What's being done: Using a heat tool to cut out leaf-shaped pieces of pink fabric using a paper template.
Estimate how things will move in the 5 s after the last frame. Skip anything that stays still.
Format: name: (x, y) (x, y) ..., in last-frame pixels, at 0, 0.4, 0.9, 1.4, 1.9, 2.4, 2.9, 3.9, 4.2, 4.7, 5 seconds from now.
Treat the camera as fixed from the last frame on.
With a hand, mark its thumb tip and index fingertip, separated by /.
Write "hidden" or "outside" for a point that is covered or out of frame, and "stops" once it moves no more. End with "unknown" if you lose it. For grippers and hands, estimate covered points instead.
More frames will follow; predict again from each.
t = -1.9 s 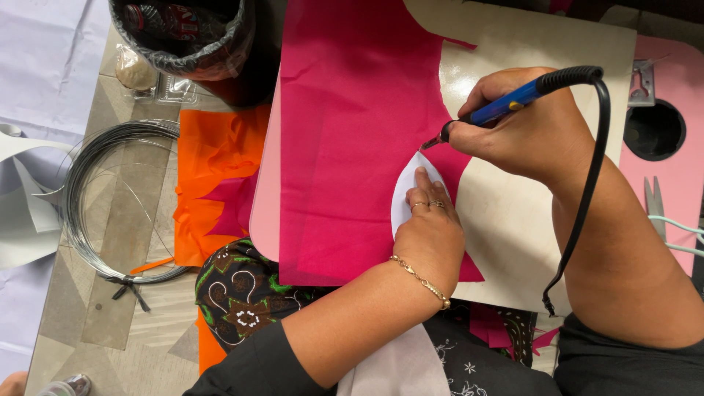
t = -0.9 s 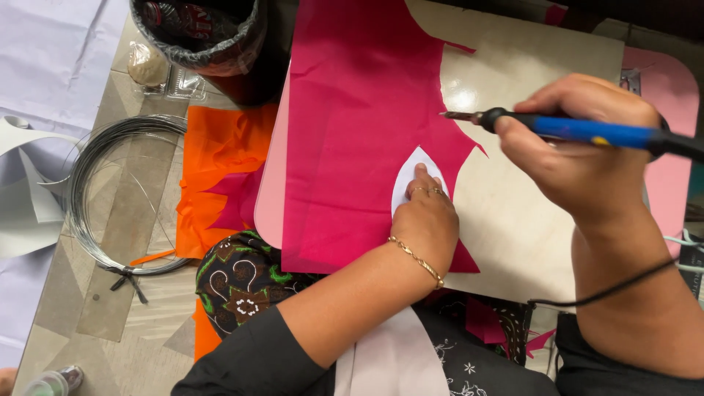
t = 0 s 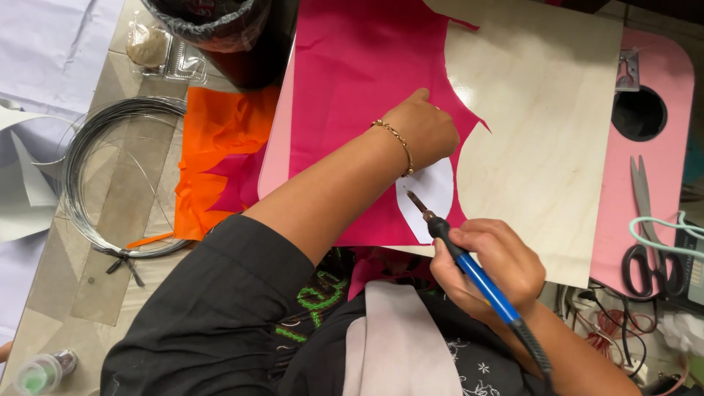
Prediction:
blue soldering iron: (459, 255) (434, 242) (430, 237) (428, 238) (428, 241) (431, 246) (432, 251) (438, 259) (440, 261) (432, 256) (431, 245)
left hand: (411, 138)/(420, 156) (428, 142)/(432, 155) (426, 144)/(431, 157) (427, 144)/(431, 157) (427, 145)/(432, 158) (426, 148)/(433, 157) stops
right hand: (442, 235)/(458, 240) (416, 220)/(427, 222) (412, 216)/(421, 218) (411, 217)/(421, 219) (413, 223)/(423, 225) (414, 226)/(424, 229) (414, 232)/(424, 237) (418, 237)/(427, 245) (418, 240)/(429, 247) (413, 233)/(425, 239) (412, 224)/(422, 229)

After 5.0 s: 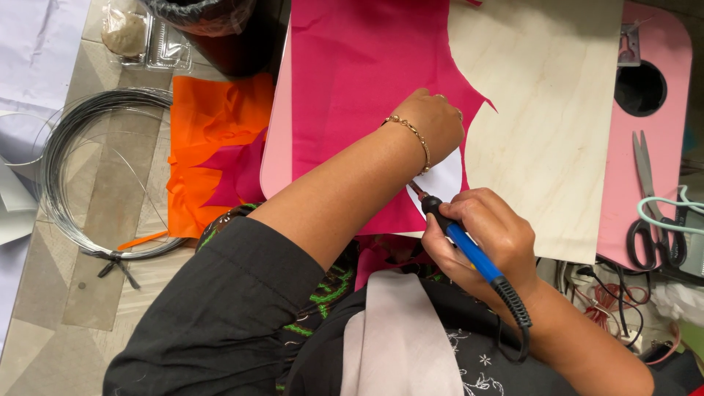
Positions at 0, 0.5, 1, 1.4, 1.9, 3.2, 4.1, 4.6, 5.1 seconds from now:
blue soldering iron: (453, 230) (464, 242) (472, 240) (478, 242) (484, 252) (493, 264) (497, 273) (500, 277) (505, 281)
left hand: (436, 136)/(439, 143) (436, 138)/(440, 143) (435, 140)/(440, 145) (435, 141)/(440, 146) (433, 143)/(439, 148) (430, 153)/(438, 156) (415, 192)/(433, 159) (420, 208)/(438, 151) (422, 207)/(437, 152)
right hand: (432, 210)/(443, 214) (440, 220)/(451, 227) (443, 221)/(454, 226) (445, 224)/(459, 229) (455, 235)/(465, 238) (464, 245)/(473, 249) (473, 258)/(489, 261) (475, 262)/(492, 264) (478, 268)/(494, 267)

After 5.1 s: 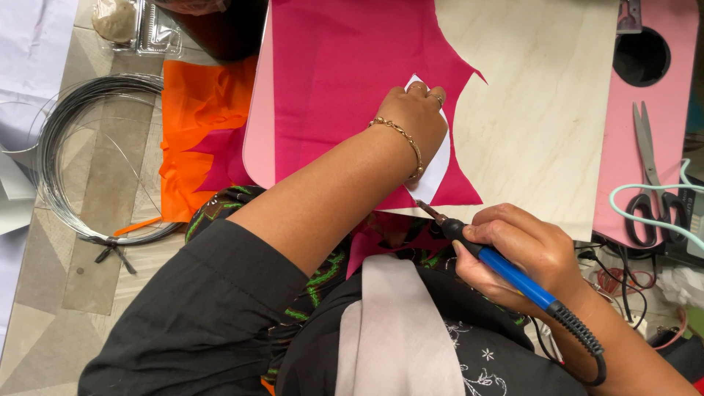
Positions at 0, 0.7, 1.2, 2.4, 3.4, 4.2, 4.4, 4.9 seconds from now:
blue soldering iron: (484, 252) (490, 262) (493, 265) (524, 230) (530, 218) (540, 216) (547, 219) (594, 163)
left hand: (409, 185)/(425, 130) (410, 189)/(422, 135) (410, 188)/(424, 133) (409, 193)/(421, 134) (408, 193)/(422, 134) (409, 194)/(421, 134) (410, 196)/(419, 137) (417, 194)/(420, 111)
right hand: (457, 239)/(473, 238) (462, 248)/(478, 246) (462, 253)/(481, 250) (488, 224)/(502, 220) (495, 218)/(507, 216) (504, 216)/(520, 219) (508, 216)/(525, 221) (586, 158)/(582, 147)

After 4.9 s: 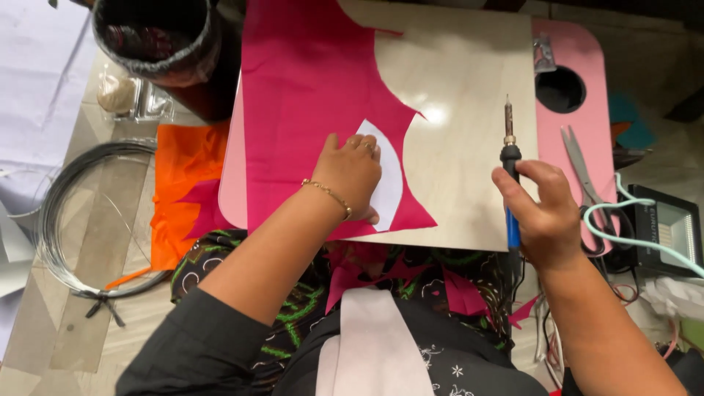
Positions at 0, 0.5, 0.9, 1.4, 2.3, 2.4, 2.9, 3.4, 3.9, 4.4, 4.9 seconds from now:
blue soldering iron: (512, 181) (500, 149) (493, 147) (493, 147) (493, 147) (493, 147) (493, 147) (498, 148) (497, 145) (512, 145) (514, 172)
white leaf-shaped paper template: (384, 178) (384, 178) (384, 178) (384, 178) (367, 174) (367, 173) (372, 171) (378, 180) stops
large pink fabric sheet: (317, 113) (317, 113) (317, 113) (317, 113) (306, 122) (306, 121) (302, 116) (307, 119) stops
left hand: (377, 224)/(372, 151) (360, 188)/(355, 146) (329, 175)/(319, 139) (319, 176)/(318, 143) (340, 121)/(354, 100) (338, 121)/(353, 100) (351, 127)/(352, 96) (367, 173)/(355, 135) (367, 173)/(354, 133) stops
right hand: (510, 178)/(502, 169) (505, 141)/(492, 141) (440, 190)/(428, 170) (350, 235)/(357, 193) (351, 244)/(363, 197) (352, 246)/(363, 198) (349, 245)/(361, 198) (479, 172)/(499, 162) (481, 167)/(506, 162) (502, 165)/(507, 162) (528, 215)/(520, 181)

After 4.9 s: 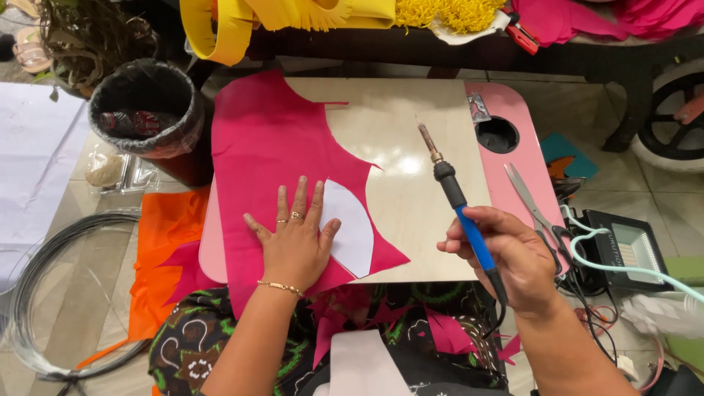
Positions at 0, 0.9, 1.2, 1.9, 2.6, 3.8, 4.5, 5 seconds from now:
blue soldering iron: (459, 205) (445, 239) (421, 236) (457, 208) (382, 174) (441, 193) (446, 236) (437, 231)
white leaf-shaped paper template: (348, 227) (331, 221) (339, 249) (339, 233) (341, 231) (341, 214) stops
large pink fabric sheet: (283, 179) (278, 177) (294, 196) (310, 177) (314, 170) (305, 163) (299, 162) (297, 162)
left hand: (336, 219)/(321, 183) (355, 237)/(334, 199) (361, 273)/(346, 231) (379, 263)/(352, 222) (381, 262)/(350, 218) (338, 214)/(345, 185) (339, 216)/(339, 181) (340, 215)/(340, 181)
right hand: (480, 241)/(467, 212) (434, 247)/(454, 251) (414, 245)/(423, 238) (439, 207)/(453, 199) (370, 177)/(378, 176) (423, 196)/(438, 193) (427, 236)/(443, 235) (418, 228)/(437, 228)

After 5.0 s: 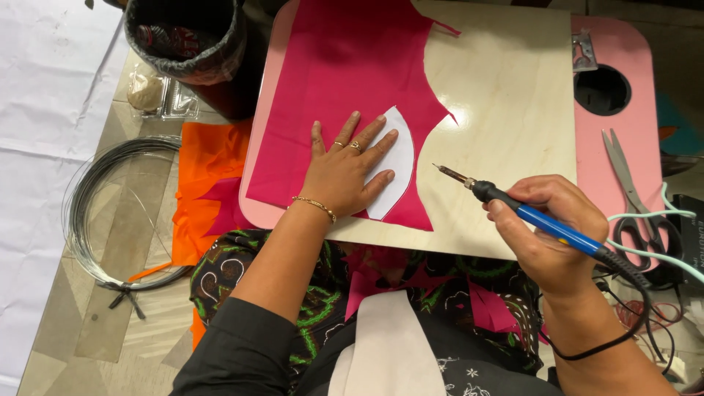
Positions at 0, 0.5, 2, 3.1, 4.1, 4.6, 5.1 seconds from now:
blue soldering iron: (518, 209) (483, 156) (448, 100) (401, 127) (464, 127) (454, 127) (453, 127)
white leaf-shaped paper template: (391, 164) (394, 166) (380, 151) (376, 155) (389, 162) (385, 161) (378, 157)
large pink fabric sheet: (347, 105) (343, 109) (337, 94) (338, 98) (347, 99) stops
left hand: (391, 172)/(395, 131) (401, 173)/(396, 136) (433, 185)/(411, 149) (331, 162)/(334, 127) (396, 184)/(377, 145) (397, 183)/(385, 148) (412, 189)/(393, 149)
right hand: (490, 201)/(516, 204) (461, 146)/(480, 143) (423, 106)/(438, 97) (368, 159)/(388, 131) (424, 145)/(445, 131) (415, 146)/(436, 131) (417, 148)/(437, 137)

